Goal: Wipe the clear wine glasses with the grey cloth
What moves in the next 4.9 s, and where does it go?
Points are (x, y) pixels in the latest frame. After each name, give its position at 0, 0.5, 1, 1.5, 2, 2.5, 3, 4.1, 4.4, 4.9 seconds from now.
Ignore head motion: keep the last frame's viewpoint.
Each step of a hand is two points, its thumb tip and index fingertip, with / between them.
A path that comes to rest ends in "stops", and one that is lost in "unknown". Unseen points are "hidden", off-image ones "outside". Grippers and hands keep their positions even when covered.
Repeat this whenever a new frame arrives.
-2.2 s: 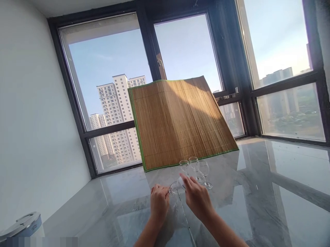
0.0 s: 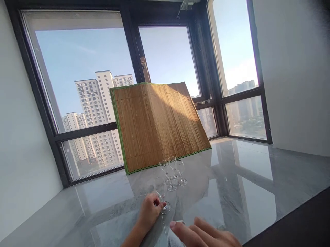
grey cloth: hidden (202, 200) (211, 192) (211, 195) (210, 196) (226, 195) stops
clear wine glass: (161, 193) (174, 186) (173, 186) (167, 190) (134, 182) (132, 182) (133, 181) (137, 177) stops
clear wine glass: (170, 175) (170, 175) (170, 175) (170, 175) (170, 175) (170, 175) (170, 175) (142, 185) stops
clear wine glass: (164, 169) (164, 169) (164, 169) (164, 169) (164, 169) (164, 169) (164, 169) (164, 169) (163, 170) (154, 173)
left hand: (165, 203)/(162, 207) (168, 214)/(174, 202) (177, 219)/(179, 199) (176, 217)/(175, 200) (145, 195)/(143, 193) (145, 197)/(142, 193) (145, 196)/(141, 192) (138, 196)/(145, 194) (140, 200)/(144, 195) (144, 200)/(146, 194)

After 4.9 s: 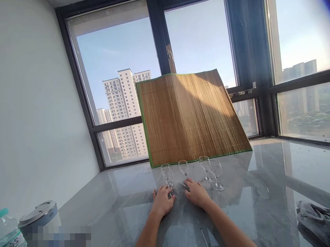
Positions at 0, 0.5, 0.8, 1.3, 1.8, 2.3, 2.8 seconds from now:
clear wine glass: (184, 170) (175, 170) stops
clear wine glass: (217, 174) (217, 174) (215, 172) (207, 174) (181, 179) (177, 177) (176, 177)
left hand: (173, 196)/(174, 190) (170, 194)/(171, 187) (170, 194)/(171, 192) (170, 193)/(171, 191) (171, 193)/(172, 192) (169, 193)/(170, 192) (167, 192)/(168, 190)
right hand: (187, 191)/(184, 182) (200, 189)/(199, 189) (217, 189)/(218, 187) (207, 191)/(204, 190) (185, 202)/(178, 192) (180, 198)/(177, 194) (196, 184)/(193, 186)

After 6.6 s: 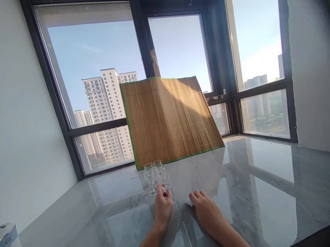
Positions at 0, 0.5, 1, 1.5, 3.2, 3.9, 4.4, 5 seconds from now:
grey cloth: (191, 202) (172, 183) (183, 182) (182, 186) (176, 190) (177, 189) (178, 186) (191, 168)
clear wine glass: (165, 179) (168, 184) (173, 188) (175, 188) hidden (172, 182) (177, 181) (187, 164)
left hand: (169, 190)/(166, 186) (167, 195)/(172, 184) stops
right hand: (197, 205)/(189, 201) (180, 186)/(172, 177) (182, 189)/(181, 181) (185, 181)/(183, 174) (178, 187)/(178, 173) (178, 195)/(174, 177) (176, 196)/(173, 184) (189, 172)/(193, 164)

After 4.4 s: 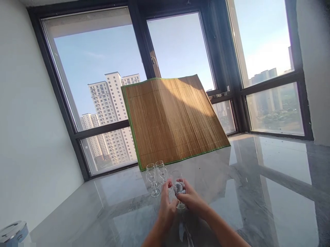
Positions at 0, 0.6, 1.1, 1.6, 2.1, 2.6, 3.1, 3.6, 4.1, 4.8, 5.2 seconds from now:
grey cloth: (179, 188) (194, 169) (202, 171) (180, 183) (179, 181) (188, 177) (183, 183) (180, 185) (178, 188) (181, 182) (178, 185)
clear wine glass: (152, 179) (152, 180) (152, 179) (170, 182) (173, 179) (174, 181) (176, 185) (175, 186) (174, 187) (175, 185) (173, 184)
clear wine glass: (178, 183) (189, 164) stops
left hand: (175, 200)/(171, 181) (152, 186)/(147, 182) (156, 184)/(153, 184) (168, 185)/(168, 181) (170, 191)/(172, 186) (168, 190)/(171, 185) (167, 192)/(171, 187) (165, 192)/(170, 190) (166, 194)/(169, 192) (169, 191)/(172, 190) (172, 186)/(171, 182)
right hand: (178, 198)/(175, 185) (193, 173)/(196, 165) (199, 173)/(203, 167) (180, 186)/(175, 178) (181, 185)/(174, 177) (187, 179)/(183, 179) (187, 181)/(184, 174) (185, 188)/(179, 173) (185, 192)/(177, 175) (188, 186)/(182, 171) (179, 188)/(178, 172)

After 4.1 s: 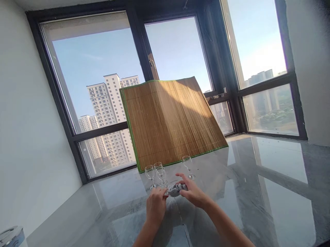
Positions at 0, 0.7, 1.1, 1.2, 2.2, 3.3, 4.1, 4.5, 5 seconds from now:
grey cloth: (176, 189) (179, 183) (176, 186) (174, 187) (199, 177) (201, 178) (209, 167) (174, 194) (181, 183)
clear wine glass: (173, 189) (174, 186) (171, 186) (170, 186) (192, 174) (195, 172) stops
clear wine glass: (161, 178) (161, 178) (161, 178) (161, 178) (161, 178) (162, 178) (164, 182) (169, 185) (174, 187)
left hand: (164, 195)/(168, 193) (167, 192)/(171, 191) (170, 188)/(170, 183) (171, 189)/(170, 183) (157, 185)/(158, 186) (170, 189)/(166, 182) (168, 188)/(168, 188) (163, 191)/(166, 191) (164, 191)/(170, 192)
right hand: (183, 193)/(175, 176) (186, 187)/(180, 173) (177, 189)/(176, 173) (176, 193)/(173, 175) (196, 181)/(197, 171) (198, 182)/(201, 172) (206, 169)/(215, 161) (175, 198)/(171, 179) (186, 187)/(180, 173)

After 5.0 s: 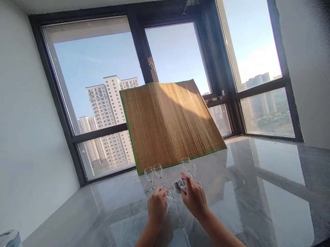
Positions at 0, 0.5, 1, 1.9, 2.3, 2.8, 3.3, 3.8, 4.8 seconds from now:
grey cloth: (180, 185) (179, 188) (180, 184) (173, 194) (174, 187) (179, 182) (169, 194) (173, 189) (169, 189)
clear wine glass: (149, 177) (149, 177) (149, 177) (149, 177) (149, 177) (149, 177) (150, 176) (150, 180) (157, 181)
clear wine glass: (173, 189) (171, 190) (167, 185) (169, 185) (171, 179) (172, 174) (172, 174) (176, 171) (177, 169)
left hand: (164, 194)/(169, 194) (164, 194)/(168, 192) (169, 190)/(169, 194) (171, 204)/(169, 183) (169, 196)/(169, 185) (147, 190)/(140, 183) (157, 194)/(156, 187) (153, 191)/(154, 195) (161, 189)/(159, 187)
right hand: (185, 189)/(179, 175) (179, 192)/(177, 178) (180, 181)/(182, 173) (175, 200)/(172, 183) (175, 190)/(175, 179) (180, 184)/(184, 174) (172, 197)/(169, 185) (176, 192)/(175, 182) (176, 197)/(170, 181)

